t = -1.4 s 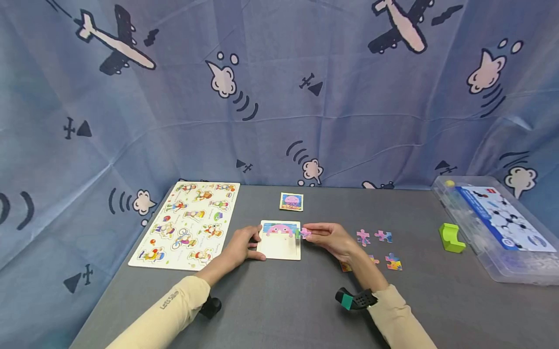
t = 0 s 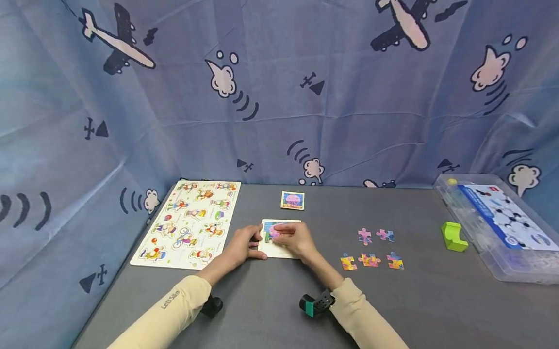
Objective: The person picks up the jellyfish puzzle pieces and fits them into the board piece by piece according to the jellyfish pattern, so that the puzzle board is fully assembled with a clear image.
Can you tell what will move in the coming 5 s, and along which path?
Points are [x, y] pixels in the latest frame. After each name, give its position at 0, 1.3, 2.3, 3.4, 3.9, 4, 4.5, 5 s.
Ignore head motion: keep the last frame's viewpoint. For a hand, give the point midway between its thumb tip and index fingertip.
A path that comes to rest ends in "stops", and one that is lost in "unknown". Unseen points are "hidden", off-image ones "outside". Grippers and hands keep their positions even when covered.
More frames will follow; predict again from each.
pink puzzle piece: [365, 236] [365, 236] [365, 236] [365, 236] [364, 236] [365, 236] [360, 232] [352, 233]
right hand: [283, 234] [284, 234] [307, 225] [365, 220] [378, 232] [377, 234] [373, 231] [365, 231]

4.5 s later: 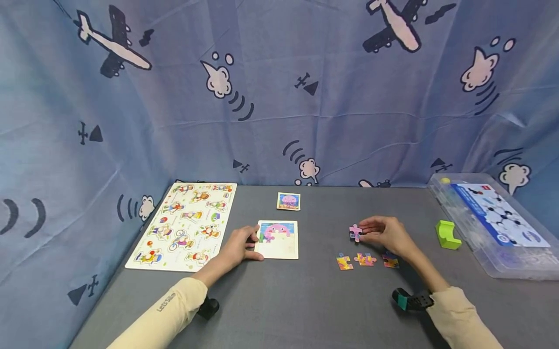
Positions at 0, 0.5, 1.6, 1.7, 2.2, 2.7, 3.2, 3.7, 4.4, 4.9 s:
pink puzzle piece: [355, 232] [347, 232] [315, 231] [312, 232] [299, 233] [286, 232] [278, 236] stops
right hand: [368, 231] [361, 230] [329, 229] [326, 229] [313, 231] [300, 231] [291, 234] stops

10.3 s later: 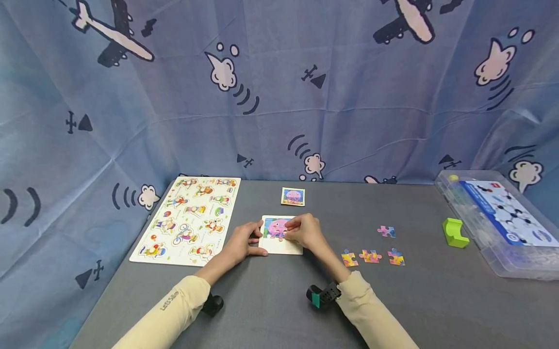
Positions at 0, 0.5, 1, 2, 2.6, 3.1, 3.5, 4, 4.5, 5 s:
right hand: [295, 231] [294, 232] [295, 234] [290, 229] [308, 221] [344, 218] [368, 218] [394, 221] [401, 231] [404, 228]

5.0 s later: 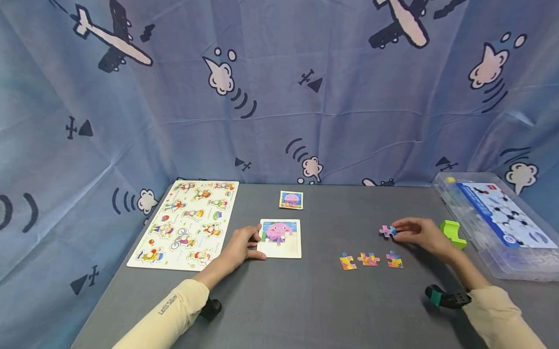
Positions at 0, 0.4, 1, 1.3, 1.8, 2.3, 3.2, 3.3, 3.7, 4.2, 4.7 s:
pink and blue puzzle piece: [388, 231] [385, 231] [369, 231] [357, 230] [331, 229] [311, 229] [291, 233] stops
right hand: [402, 231] [398, 233] [382, 230] [370, 230] [346, 230] [326, 230] [306, 234] [305, 235] [304, 236] [304, 233] [304, 231]

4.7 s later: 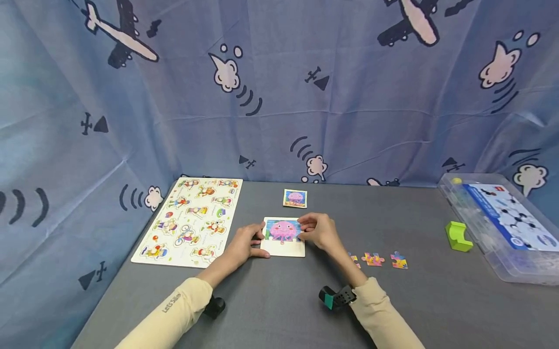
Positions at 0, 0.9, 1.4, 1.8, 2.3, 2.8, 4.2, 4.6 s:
right hand: [309, 230] [303, 234] [302, 233] [303, 232] [308, 231] [314, 228] [364, 261] [362, 260]

